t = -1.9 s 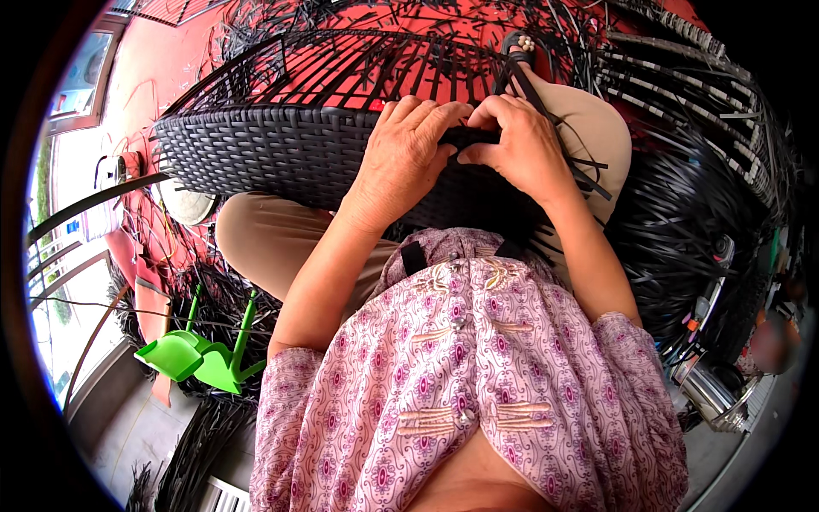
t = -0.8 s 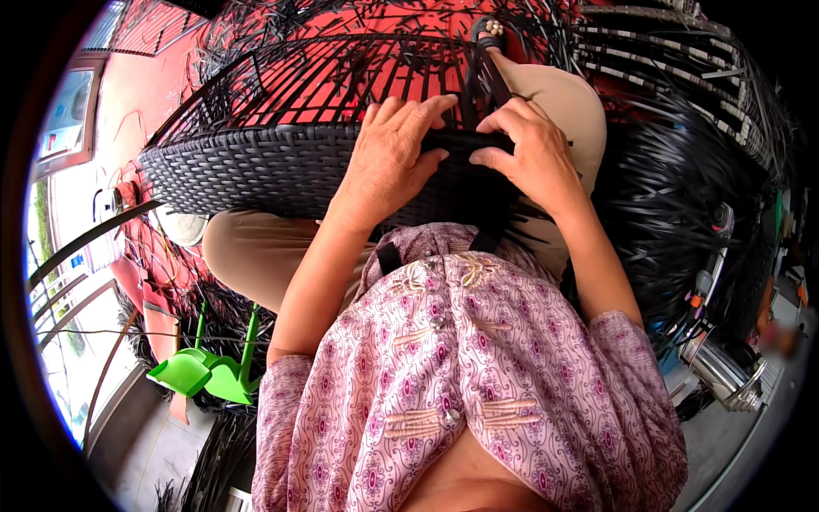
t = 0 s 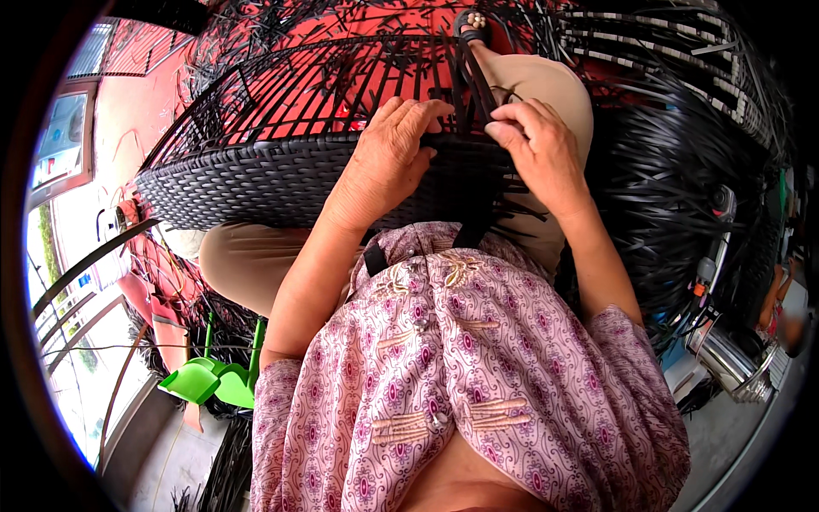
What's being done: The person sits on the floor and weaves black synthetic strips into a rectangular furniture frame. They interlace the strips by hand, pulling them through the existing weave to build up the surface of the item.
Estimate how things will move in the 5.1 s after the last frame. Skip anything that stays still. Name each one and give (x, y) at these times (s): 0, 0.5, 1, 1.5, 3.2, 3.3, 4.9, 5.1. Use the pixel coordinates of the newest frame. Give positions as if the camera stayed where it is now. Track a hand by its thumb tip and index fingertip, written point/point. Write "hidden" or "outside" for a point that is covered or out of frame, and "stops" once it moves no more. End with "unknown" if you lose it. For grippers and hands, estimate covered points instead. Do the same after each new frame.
black woven rectangular furniture frame: (330, 145) (341, 142) (345, 143) (339, 147) (302, 133) (298, 134) (295, 148) (280, 155)
black synthetic weaving strip: (471, 133) (501, 136) (506, 133) (504, 138) (482, 148) (477, 147) hidden hidden
left hand: (422, 152)/(449, 109) (438, 151)/(462, 112) (473, 156)/(495, 119) (472, 159)/(493, 138) (416, 157)/(426, 113) (415, 157)/(424, 112) (397, 206)/(402, 168) (344, 174)/(332, 141)
right hand: (487, 132)/(500, 122) (528, 121)/(535, 116) (516, 150)/(526, 152) (514, 167)/(529, 168) (432, 164)/(439, 143) (432, 165)/(438, 143) (442, 179)/(437, 143) (384, 164)/(365, 138)

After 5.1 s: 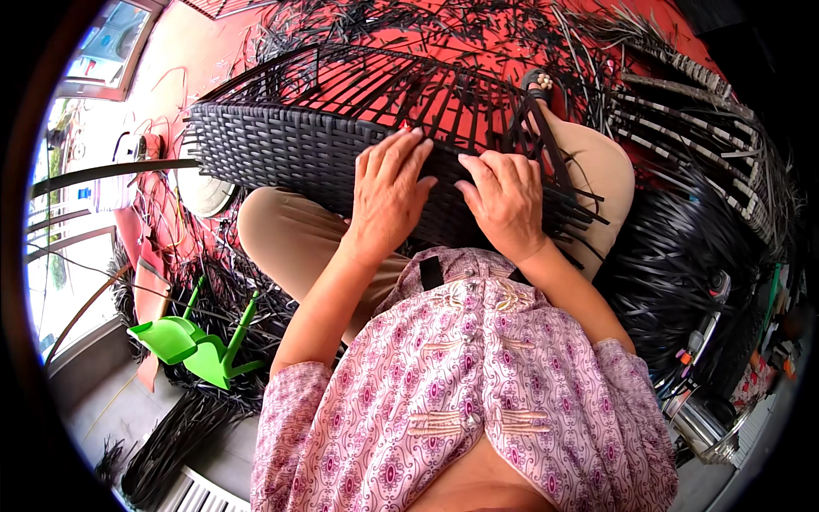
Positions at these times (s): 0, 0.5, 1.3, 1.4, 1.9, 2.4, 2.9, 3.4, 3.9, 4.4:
black woven rectangular furniture frame: (377, 143) (360, 146) (352, 152) (354, 152) (348, 150) (346, 154) (349, 153) (349, 155) (348, 157) (340, 154)
black synthetic weaving strip: hidden hidden (382, 127) (383, 127) (389, 120) (398, 128) (394, 128) (390, 126) (381, 138) (354, 129)
left hand: (430, 183)/(434, 150) (409, 197)/(413, 159) (367, 128)/(383, 114) (370, 127)/(384, 115) (375, 125)/(384, 120) (372, 137)/(397, 109) (375, 134)/(393, 108) (372, 125)/(393, 101) (368, 148)/(387, 110) (344, 142)/(357, 86)
right hand: (468, 187)/(466, 158) (452, 180)/(455, 156) (393, 143)/(396, 126) (392, 142)/(398, 127) (390, 139)/(399, 132) (390, 137)/(404, 126) (389, 140)/(401, 128) (385, 148)/(399, 129) (391, 147)/(392, 133) (374, 147)/(377, 125)

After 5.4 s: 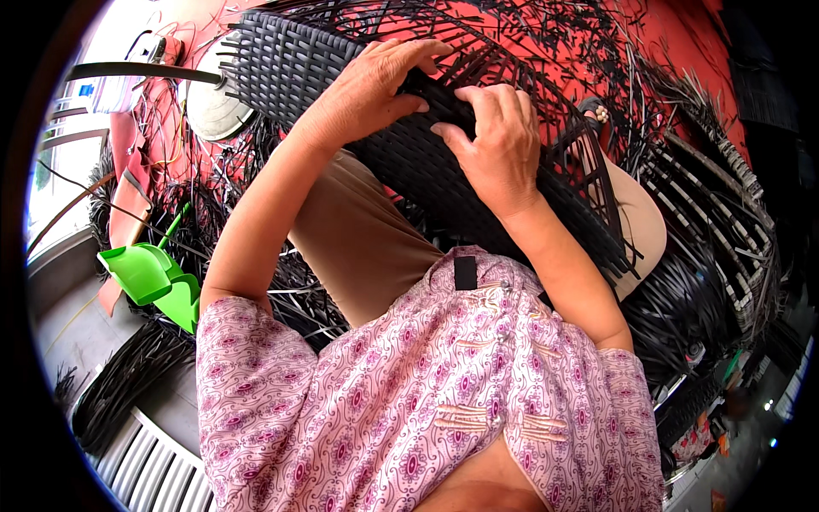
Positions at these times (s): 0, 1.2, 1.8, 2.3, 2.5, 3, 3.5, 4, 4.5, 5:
black woven rectangular furniture frame: (429, 124) (409, 115) (477, 95) (559, 185) (556, 194) (558, 196) (554, 193) (559, 194) stops
black synthetic weaving strip: (438, 92) hidden hidden hidden hidden (552, 151) (560, 149) (562, 159) (568, 151) (566, 150)
left hand: (419, 102)/(457, 47) (290, 16)/(262, 6) (317, 6)/(303, 38) (372, 197)/(386, 211) (372, 239)/(342, 245) (543, 161)/(544, 134) (550, 161)/(560, 126) (557, 171)/(574, 134) (555, 156)/(565, 124) (557, 146)/(557, 125)
right hand: (444, 126)/(465, 100) (416, 126)/(446, 78) (528, 68)/(554, 44) (605, 153)/(615, 127) (604, 165)/(617, 138) (563, 176)/(576, 149) (564, 173)/(572, 138) (565, 175)/(577, 144) (573, 165)/(583, 149) (572, 159)/(573, 150)

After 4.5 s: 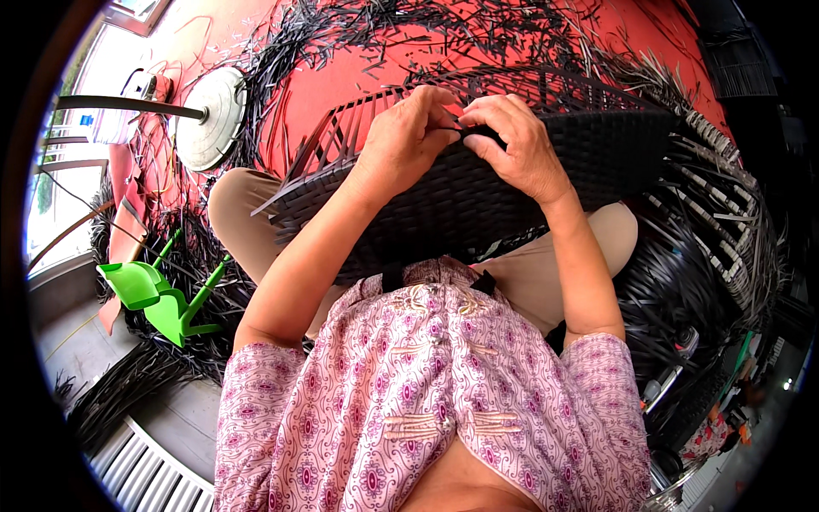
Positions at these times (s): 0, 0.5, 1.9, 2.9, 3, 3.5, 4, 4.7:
black woven rectangular furniture frame: (461, 170) (464, 172) (467, 169) (451, 168) (449, 166) (437, 164) (433, 165) (417, 163)
black synthetic weaving strip: (459, 128) (461, 129) (466, 133) (417, 147) (418, 146) (403, 156) (371, 160) (363, 172)
left hand: (448, 136)/(449, 104) (453, 127)/(446, 107) (452, 145)/(458, 116) (410, 159)/(417, 123) (413, 158)/(419, 126) (396, 168)/(402, 129) (366, 173)/(370, 132) (363, 180)/(356, 160)
right hand: (469, 141)/(472, 122) (468, 136)/(469, 128) (478, 151)/(477, 131) (433, 158)/(441, 138) (432, 160)/(441, 138) (429, 165)/(438, 152) (391, 175)/(392, 149) (389, 180)/(389, 154)

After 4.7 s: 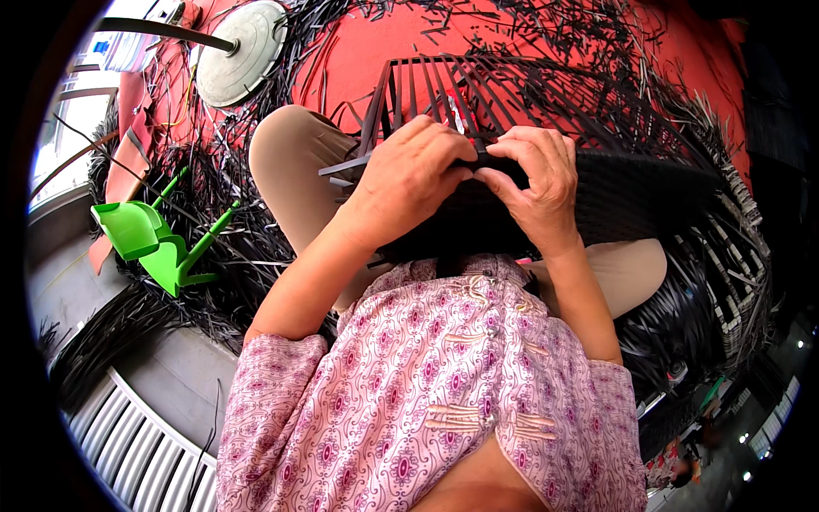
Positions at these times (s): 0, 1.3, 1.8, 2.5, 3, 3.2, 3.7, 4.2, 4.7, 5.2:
black woven rectangular furniture frame: (525, 169) (493, 162) (484, 157) (515, 166) (514, 167) (522, 164) (519, 171) (494, 155) stops
black synthetic weaving strip: (461, 160) (386, 148) (376, 151) (377, 155) (378, 176) (376, 169) (374, 183) (374, 155) stops
left hand: (458, 169)/(464, 148) (369, 139)/(367, 139) (359, 164)/(359, 150) (352, 170)/(347, 154) (353, 186)/(349, 178) (346, 182)/(343, 175) (350, 191)/(346, 187) (354, 166)/(349, 159) (358, 158)/(356, 164) (360, 154)/(358, 167)
right hand: (481, 173)/(495, 148) (418, 168)/(431, 139) (421, 171)/(427, 155) (489, 175)/(504, 147) (490, 177)/(504, 160) (490, 173)/(502, 165) (492, 172)/(504, 174) (416, 163)/(429, 127) (413, 171)/(422, 143) (417, 167)/(428, 144)

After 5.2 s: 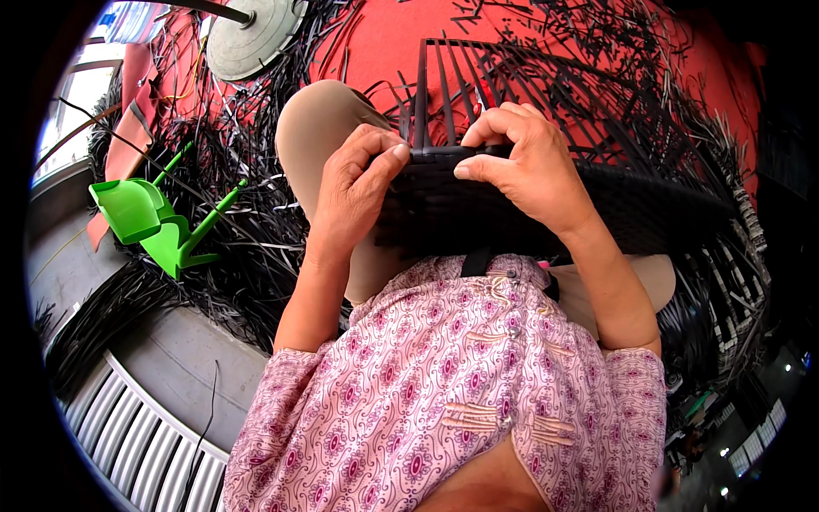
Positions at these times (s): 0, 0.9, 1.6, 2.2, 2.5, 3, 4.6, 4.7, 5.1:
black woven rectangular furniture frame: (548, 166) (546, 166) (559, 167) (557, 158) (557, 158) (561, 164) (587, 183) stops
black synthetic weaving strip: (426, 152) (422, 152) (431, 154) (427, 149) (432, 152) (435, 149) (472, 162) (473, 162) (479, 157)
left hand: (405, 150)/(400, 162) (397, 150)/(394, 133) (407, 162)/(405, 127) (415, 164)/(406, 143) (420, 166)/(415, 151) (423, 161)/(407, 143) (518, 174)/(538, 148) (518, 174)/(538, 149) (535, 178)/(560, 145)
right hand: (465, 171)/(479, 147) (518, 173)/(527, 146) (467, 167)/(457, 116) (435, 178)/(422, 141) (436, 179)/(414, 140) (567, 135)/(579, 96) (543, 181)/(556, 159) (544, 181)/(557, 161) (582, 186)/(594, 156)

